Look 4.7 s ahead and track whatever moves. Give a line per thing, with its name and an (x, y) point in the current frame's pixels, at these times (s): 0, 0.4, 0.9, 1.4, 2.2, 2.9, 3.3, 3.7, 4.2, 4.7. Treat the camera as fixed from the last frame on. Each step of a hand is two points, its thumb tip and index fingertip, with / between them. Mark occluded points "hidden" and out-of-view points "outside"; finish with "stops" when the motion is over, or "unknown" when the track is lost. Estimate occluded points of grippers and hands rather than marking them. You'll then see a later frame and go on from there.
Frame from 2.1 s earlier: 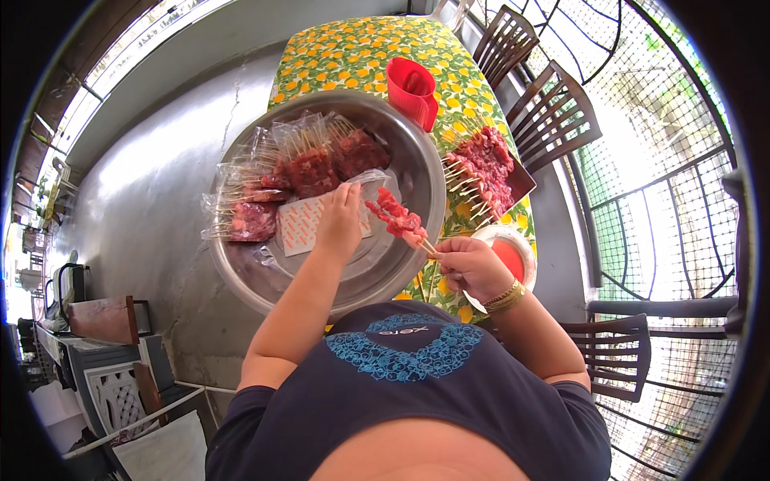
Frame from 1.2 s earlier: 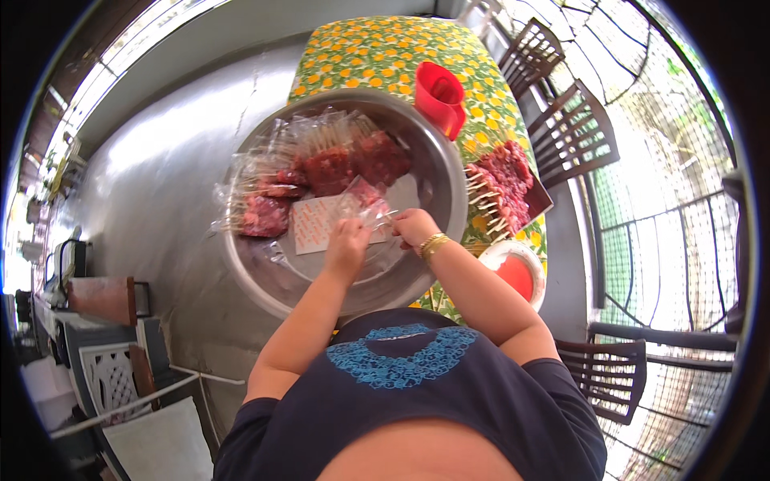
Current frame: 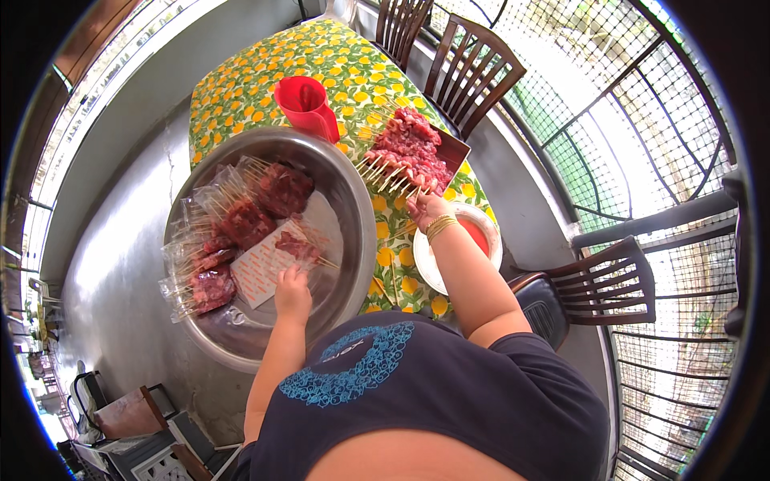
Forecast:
bunch of raw meat skewers: (430, 176) (430, 177) (430, 183) (396, 202) (291, 252) hidden hidden hidden hidden hidden
bunch of raw meat skewers: hidden hidden hidden hidden hidden hidden hidden (430, 116) (422, 135) (427, 144)
left hand: (302, 284)/(306, 273) (302, 283)/(305, 272) (301, 281)/(304, 270) (291, 261)/(294, 247) (305, 274)/(310, 260) (310, 282)/(307, 273) stops
right hand: (418, 191)/(418, 191) (428, 198)/(430, 196) (428, 213)/(429, 209) (424, 244)/(418, 241) (332, 270)/(333, 267) (412, 106)/(412, 108) (389, 104)/(399, 100) (415, 82)/(421, 84) (443, 108)/(448, 106) (462, 129)/(462, 128)

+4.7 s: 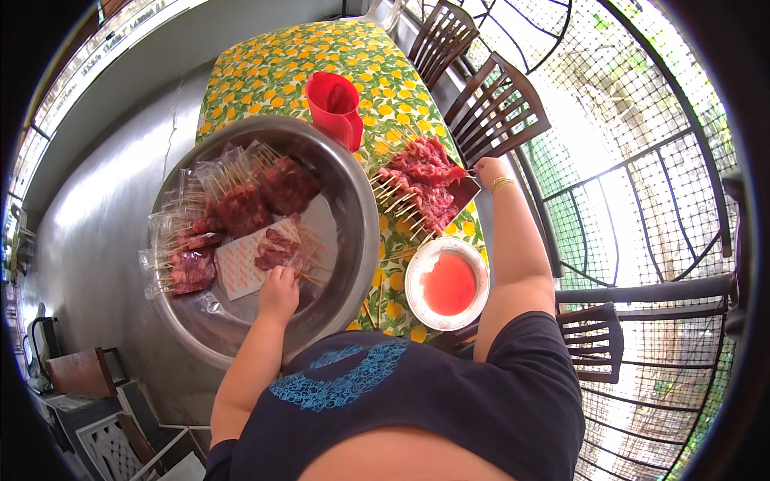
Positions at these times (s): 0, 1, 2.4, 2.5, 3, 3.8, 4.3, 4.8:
bunch of raw meat skewers: (438, 173) (315, 263) (303, 254) (301, 254) hidden hidden hidden hidden
bunch of raw meat skewers: hidden hidden hidden hidden hidden (448, 177) (327, 269) (293, 246)
left hand: (295, 281)/(293, 274) (290, 263)/(288, 263) (306, 275)/(301, 273) (307, 275)/(302, 273) (298, 280)/(301, 268) (285, 277)/(292, 259) (294, 272)/(299, 249) (309, 270)/(308, 249)
right hand: (476, 168)/(476, 166) (361, 257)/(359, 257) (325, 265)/(326, 264) (321, 268)/(323, 266) (417, 171)/(418, 169) (470, 183)/(473, 181) (374, 265)/(376, 264) (328, 282)/(325, 275)

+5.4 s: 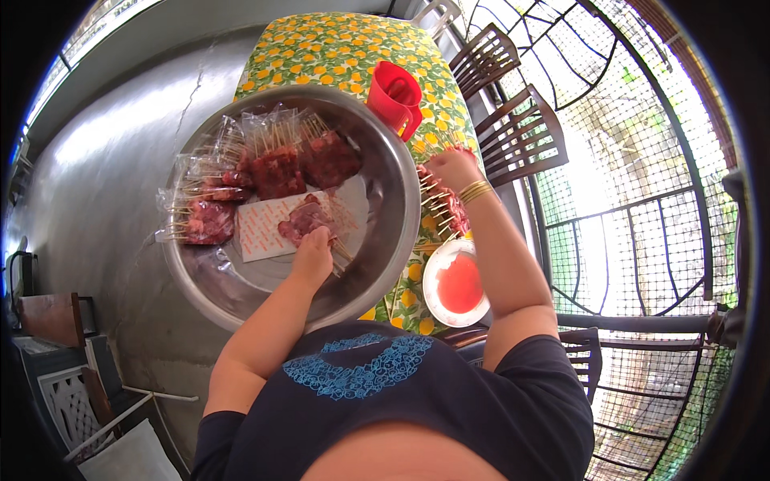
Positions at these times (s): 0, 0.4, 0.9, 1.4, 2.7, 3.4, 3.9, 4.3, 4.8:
clear plastic bag: (312, 221) (310, 220) (310, 221) (314, 220) (329, 218) (313, 225) (316, 226) (312, 249) (306, 278)
bunch of raw meat skewers: hidden hidden (467, 168) (457, 211) (342, 249) (331, 234) hidden hidden hidden
left hand: (329, 246)/(329, 237) (323, 248)/(320, 242) (318, 250)/(318, 242) (325, 246)/(323, 243) (310, 224)/(322, 213) (324, 256)/(323, 238) (320, 260)/(313, 251) (297, 234)/(287, 229) (289, 272)/(285, 263)
right hand: (427, 170)/(429, 171) (453, 143)/(452, 140) (466, 132)/(469, 133) (475, 220)/(473, 218) (378, 278)/(375, 275) (363, 247)/(362, 239) (340, 238)/(337, 230) (326, 228)/(333, 221) (330, 261)/(329, 249)

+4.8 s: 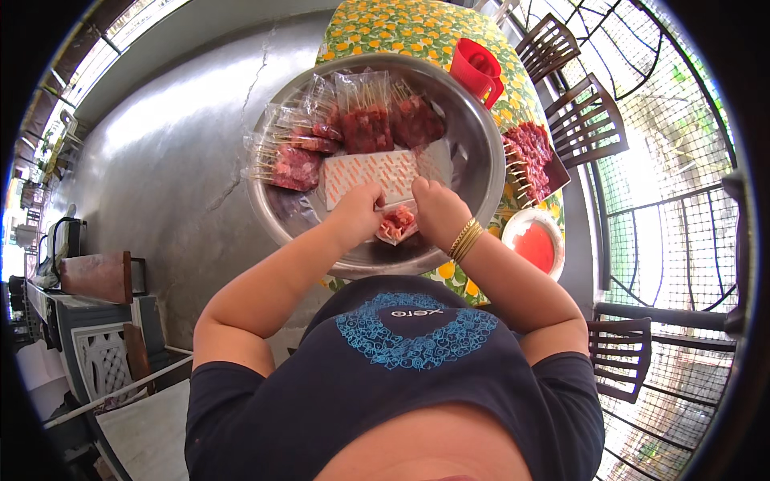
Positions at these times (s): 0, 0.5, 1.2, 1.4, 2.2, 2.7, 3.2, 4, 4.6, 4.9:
clear plastic bag: (397, 221) (396, 221) (409, 206) (401, 184) (403, 182) (402, 172) (401, 151) (385, 217) (373, 225) (378, 210)
left hand: (381, 215)/(378, 206) (362, 228)/(367, 202) (401, 204)/(404, 205) (394, 171)/(399, 172) (396, 204)/(400, 171) (392, 197)/(406, 161) (392, 193)/(400, 147) (380, 223)/(391, 206) (358, 232)/(361, 196) (370, 209)/(366, 194)
right hand: (423, 205)/(423, 194) (429, 206)/(427, 204) (468, 161)/(472, 147) (446, 178)/(452, 143) (411, 168)/(406, 160) (429, 173)/(424, 146) (425, 178)/(423, 154) (408, 208)/(405, 205) (401, 216)/(390, 211) (401, 173)/(395, 175)

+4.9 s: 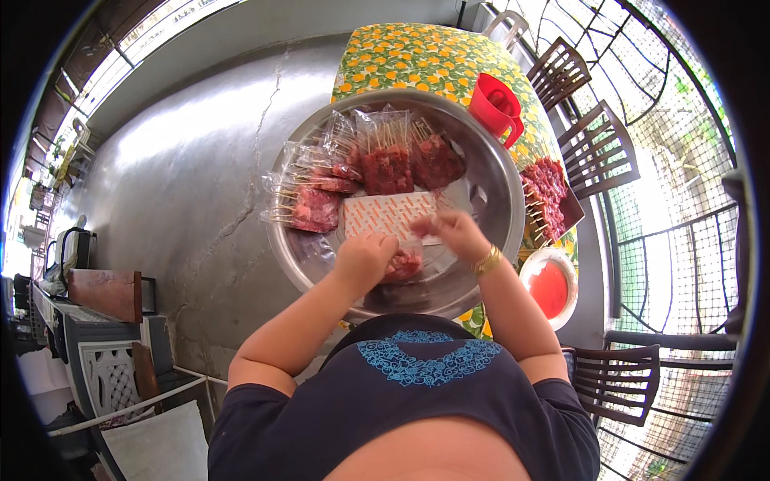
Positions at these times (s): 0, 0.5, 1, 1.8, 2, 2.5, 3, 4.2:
clear plastic bag: (401, 259) (370, 202) (363, 173) (361, 168) (359, 170) (357, 168) (358, 170) (363, 183)
orange-printed pack of plastic bags: (390, 218) (401, 225) (442, 221) (434, 227) (432, 230) (427, 230) (438, 224) (451, 243)
left hand: (393, 258)/(390, 243) (361, 172)/(356, 170) (356, 135)/(350, 132) (384, 207)/(404, 192) (385, 213)/(400, 194) (385, 215)/(395, 194) (386, 214)/(396, 192) (429, 213)/(431, 203)
right hand: (424, 221)/(418, 222) (439, 209)/(442, 205) (476, 211)/(478, 205) (470, 219)/(468, 217) (468, 228)/(472, 221) (466, 214)/(478, 209) (502, 184)/(505, 185) (542, 207)/(538, 207)

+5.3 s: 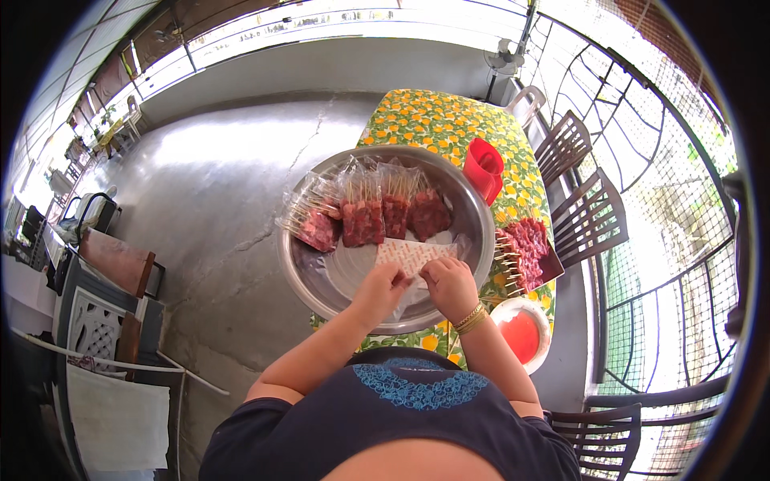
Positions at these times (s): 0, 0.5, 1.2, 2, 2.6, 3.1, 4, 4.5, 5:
clear plastic bag: (415, 277) (429, 273) (442, 268) (469, 278) (464, 271) (473, 249) (417, 265) (410, 262) (409, 259)
left hand: (405, 284)/(399, 284) (417, 296)/(419, 292) (428, 294)/(436, 287) (442, 285)/(441, 268) (440, 263)/(431, 254) (450, 294)/(468, 282) (388, 265)/(405, 263) (385, 259)/(402, 250) (385, 258)/(400, 248)
right hand: (423, 280)/(426, 274) (447, 281)/(447, 275) (457, 280)/(456, 277) (495, 291)/(497, 301) (479, 287)/(482, 272) (502, 270)/(509, 259) (414, 306)/(417, 282) (509, 275)/(505, 275) (510, 275)/(509, 274)

